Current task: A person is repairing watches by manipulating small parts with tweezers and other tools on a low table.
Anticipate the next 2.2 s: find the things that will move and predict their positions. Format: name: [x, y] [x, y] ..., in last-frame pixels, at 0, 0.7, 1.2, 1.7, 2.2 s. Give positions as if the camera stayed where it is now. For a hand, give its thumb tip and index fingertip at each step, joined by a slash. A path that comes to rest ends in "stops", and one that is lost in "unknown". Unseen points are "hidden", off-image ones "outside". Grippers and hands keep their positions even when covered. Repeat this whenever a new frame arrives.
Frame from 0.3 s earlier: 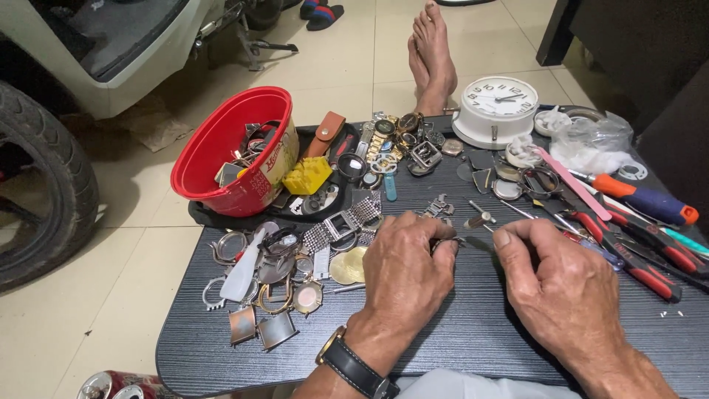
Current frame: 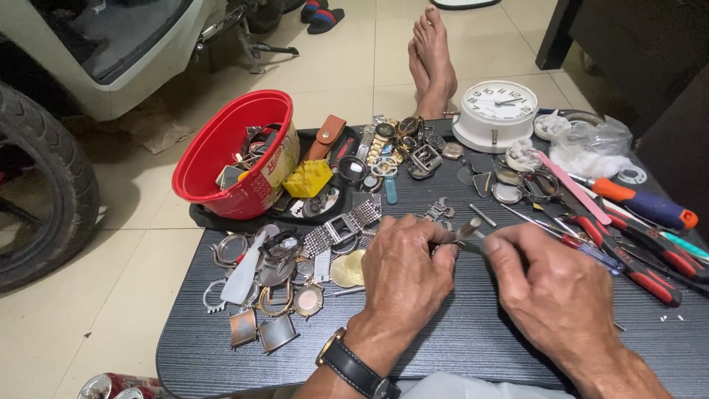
small metal watchmaker's hammer: [471, 229] [481, 215] [486, 209] [508, 203] [486, 214]
small metal watch band piece: [456, 242] [456, 239] [448, 232] stops
right hand: [496, 246]/[501, 251] [505, 235]/[509, 235] [508, 229]/[512, 231] [526, 218]/[540, 218] [506, 238]/[507, 234]

